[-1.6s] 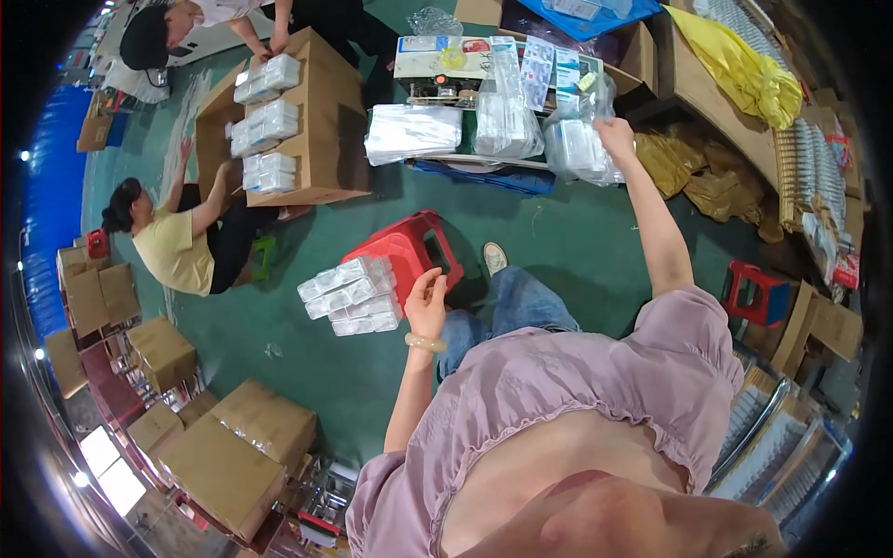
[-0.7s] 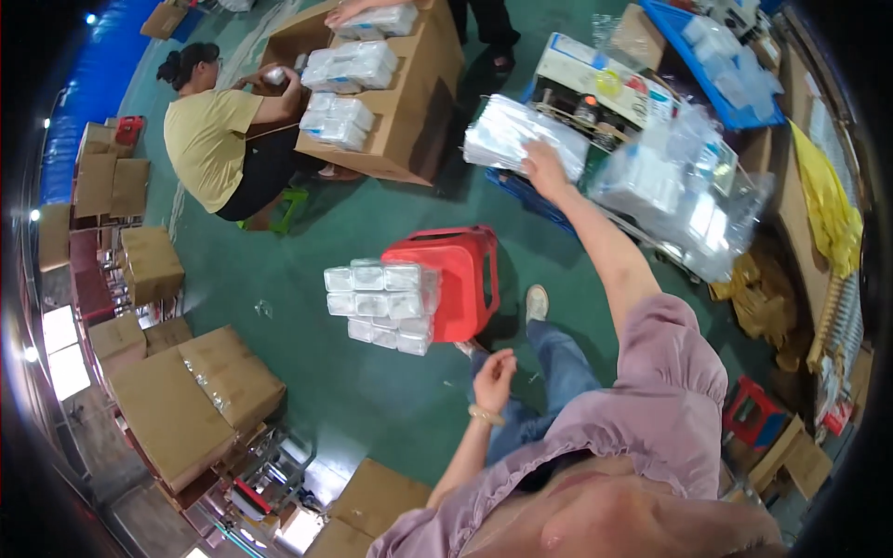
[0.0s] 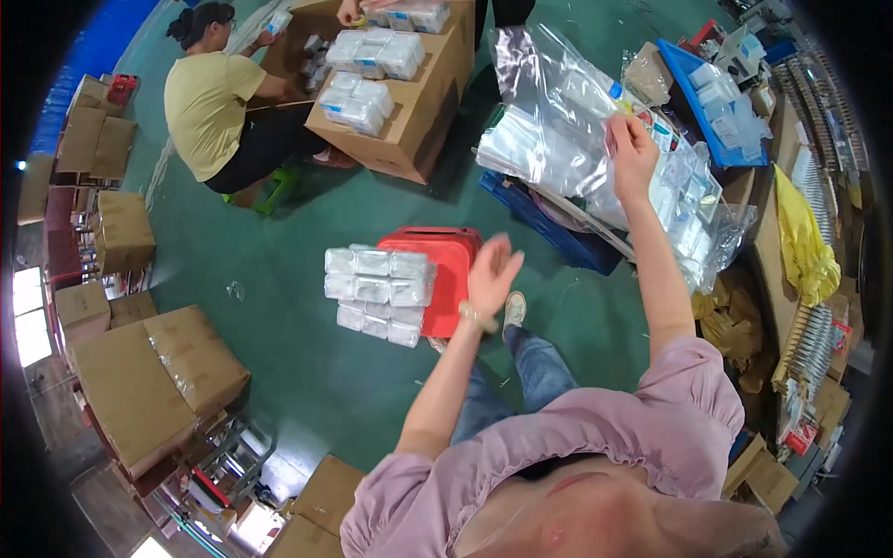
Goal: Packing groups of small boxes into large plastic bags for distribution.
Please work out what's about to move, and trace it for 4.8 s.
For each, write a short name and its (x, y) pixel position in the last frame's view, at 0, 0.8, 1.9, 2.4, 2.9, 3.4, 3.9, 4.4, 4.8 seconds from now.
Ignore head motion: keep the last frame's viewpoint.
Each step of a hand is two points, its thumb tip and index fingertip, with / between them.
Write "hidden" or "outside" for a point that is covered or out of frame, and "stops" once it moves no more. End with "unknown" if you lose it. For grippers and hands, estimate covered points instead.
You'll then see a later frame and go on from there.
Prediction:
clear plastic bag: (555, 112) (503, 357) (350, 393) (378, 405) (371, 432) (364, 380) (376, 403) (313, 411) (362, 340)
bundle of white and blue boxes: (378, 276) (378, 276) (378, 276) (378, 276) (389, 270) (436, 424) (434, 427) (420, 432) (414, 439)
left hand: (518, 262)/(503, 240) (447, 366)/(444, 361) (373, 444)/(375, 435) (370, 426)/(366, 421) (360, 417)/(354, 412) (361, 386)/(356, 379) (362, 374)/(358, 369) (417, 426)/(419, 419) (370, 422)/(379, 396)
right hand: (616, 119)/(608, 126) (534, 348)/(529, 352) (397, 452)/(380, 423) (370, 383)/(362, 350) (403, 287)/(379, 235) (458, 417)/(440, 403) (446, 436)/(436, 381) (430, 434)/(424, 366) (432, 457)/(430, 394)

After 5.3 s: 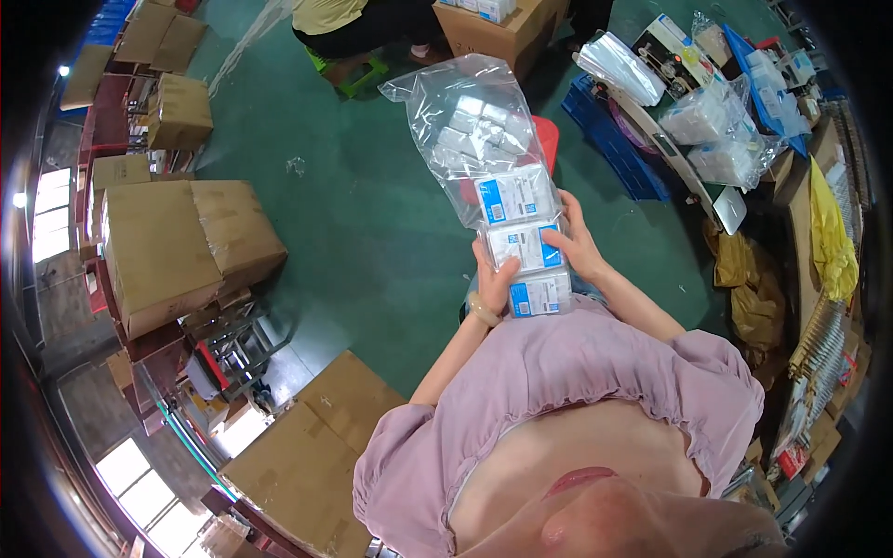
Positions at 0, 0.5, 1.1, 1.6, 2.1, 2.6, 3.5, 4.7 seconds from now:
clear plastic bag: (467, 137) (533, 194) (538, 238) (553, 214) (582, 189) (731, 242) (753, 180) (753, 180)
bundle of white and blue boxes: (525, 243) (532, 218) (541, 245) (549, 215) (582, 189) (726, 241) (749, 182) (749, 182)
left hand: (516, 261)/(491, 229) (508, 263)/(505, 252) (508, 228)/(502, 233) (509, 211)/(510, 203) (615, 209)/(625, 202) (604, 190)/(603, 182) (549, 190)/(543, 186) (604, 142)/(597, 132)
right hand: (546, 230)/(555, 196) (561, 254)/(562, 246) (578, 234)/(585, 241) (607, 215)/(608, 210) (611, 232)/(628, 198) (763, 248)/(761, 248) (727, 169)/(737, 162) (692, 42)/(690, 47)

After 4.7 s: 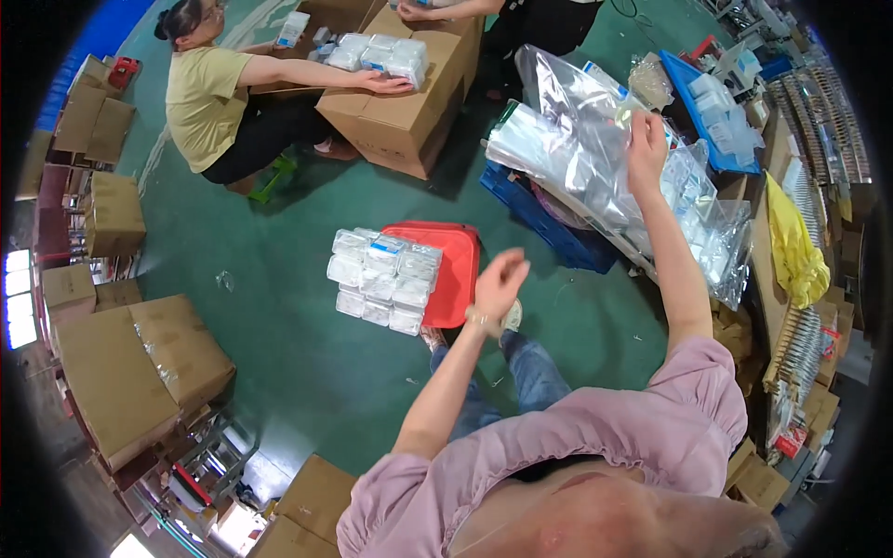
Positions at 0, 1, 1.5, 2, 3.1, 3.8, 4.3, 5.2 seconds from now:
clear plastic bag: (579, 123) (491, 336) (483, 347) (479, 397) (365, 402) (357, 375) (308, 393) (333, 310)
bundle of white and blue boxes: (384, 265) (384, 265) (384, 265) (384, 265) (387, 256) (409, 406) (416, 417) (423, 436)
left hand: (525, 269)/(517, 253) (502, 319)/(506, 324) (486, 345)/(482, 338) (500, 392)/(489, 385) (387, 425)/(384, 424) (348, 375)/(351, 373) (387, 381)/(387, 373) (392, 421)/(393, 392)
right hand: (640, 115)/(636, 121) (519, 337)/(521, 332) (506, 390)/(498, 385) (541, 388)/(533, 377) (404, 277)/(393, 218) (437, 408)/(417, 364) (429, 419)/(418, 346) (453, 419)/(460, 382)

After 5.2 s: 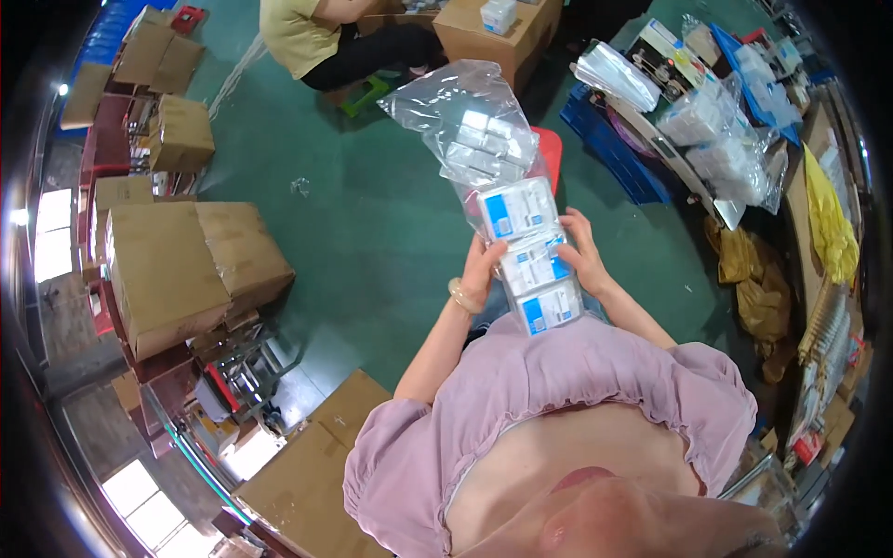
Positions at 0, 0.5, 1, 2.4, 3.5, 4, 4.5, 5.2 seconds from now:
clear plastic bag: (467, 133) (521, 220) (536, 252) (699, 257) (777, 218) (762, 214) stops
bundle of white and blue boxes: (532, 255) (532, 236) (539, 259) (696, 259) (773, 216) (757, 215) stops
clear plastic bag: hidden hidden hidden hidden hidden (621, 80) (643, 47) (610, 125)
left hand: (502, 242)/(501, 225) (511, 266)/(506, 248) (526, 254)/(508, 265) (641, 201)/(639, 197) (616, 188)/(609, 187) (594, 211)/(591, 209) (603, 177)/(600, 174) (585, 125)/(585, 125)
right hand: (557, 248)/(565, 214) (556, 294)/(563, 266) (577, 268)/(580, 271) (741, 271)/(741, 269) (783, 193)/(792, 194) (622, 91)/(624, 86) (676, 44)/(677, 48) (654, 134)/(668, 122)

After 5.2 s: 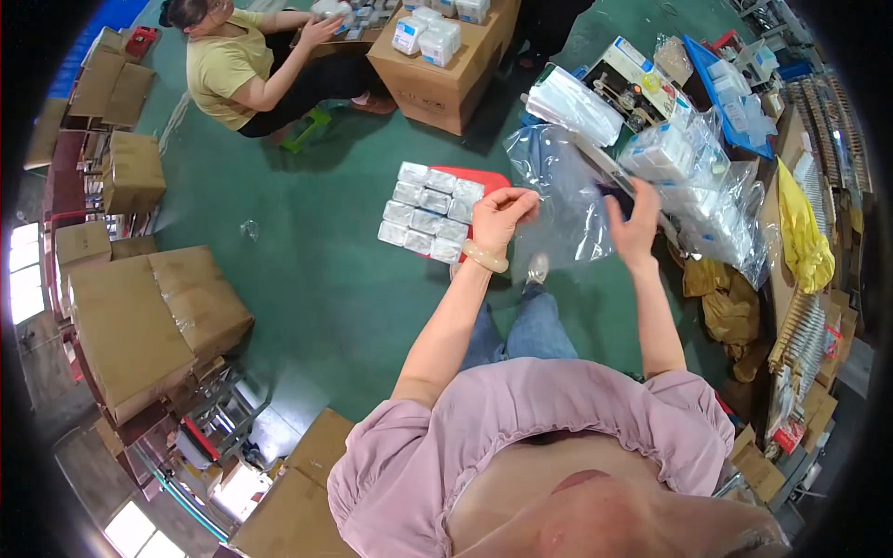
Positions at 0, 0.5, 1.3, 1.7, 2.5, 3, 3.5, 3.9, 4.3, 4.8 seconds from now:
clear plastic bag: (561, 195) (486, 263) (428, 305) (485, 342) (439, 333) (421, 340) (398, 318) (412, 299) (384, 273) (379, 267)
bundle of white and blue boxes: (423, 232) (423, 232) (423, 232) (423, 232) (423, 232) (428, 233) (457, 313) (474, 355) (474, 351) (465, 346)
left hand: (532, 198)/(531, 196) (470, 250)/(470, 246) (435, 356)/(432, 353) (490, 367)/(481, 362) (429, 349)/(425, 341) (408, 347)/(402, 346) (406, 318)/(399, 317) (422, 303)/(419, 299) (445, 317)/(444, 312) (431, 337)/(434, 332)
right hand: (613, 198)/(631, 184) (548, 283)/(555, 274) (453, 367)/(439, 324) (497, 402)/(482, 361) (463, 306)/(468, 286) (437, 254)/(442, 209) (482, 324)/(476, 278) (495, 369)/(492, 318) (481, 370)/(499, 295) (478, 364)/(498, 288)

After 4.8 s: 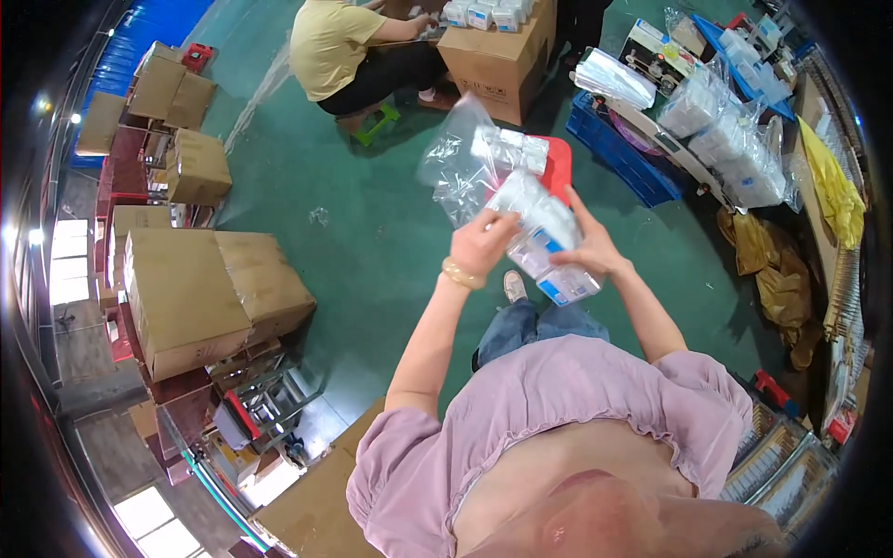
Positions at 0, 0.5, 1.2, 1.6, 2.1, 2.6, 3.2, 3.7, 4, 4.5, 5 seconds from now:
clear plastic bag: (467, 160) (468, 129) (517, 158) (505, 178) (515, 167) (509, 207) (516, 256) (552, 238) (595, 228) (668, 183) (791, 110)
bundle of white and blue boxes: (546, 240) (519, 231) (536, 287) (530, 289) (535, 275) (527, 261) (516, 257) (542, 239) (609, 227) (679, 177) (788, 90)
left hand: (514, 231)/(517, 219) (473, 208)/(437, 188) (510, 263)/(504, 215) (506, 268)/(495, 215) (509, 284)/(499, 255) (493, 276)/(492, 270) (476, 256)/(476, 260) (507, 233)/(505, 228) (606, 213)/(609, 209) (616, 126)/(613, 129) (622, 150)/(620, 153)
right hand: (558, 261)/(569, 187) (544, 255)/(557, 179) (573, 239)/(570, 177) (567, 258)/(557, 208) (555, 304)/(564, 260) (568, 281)/(565, 289) (558, 242)/(557, 244) (606, 228)/(608, 230) (600, 258)/(630, 210) (682, 198)/(681, 190) unknown

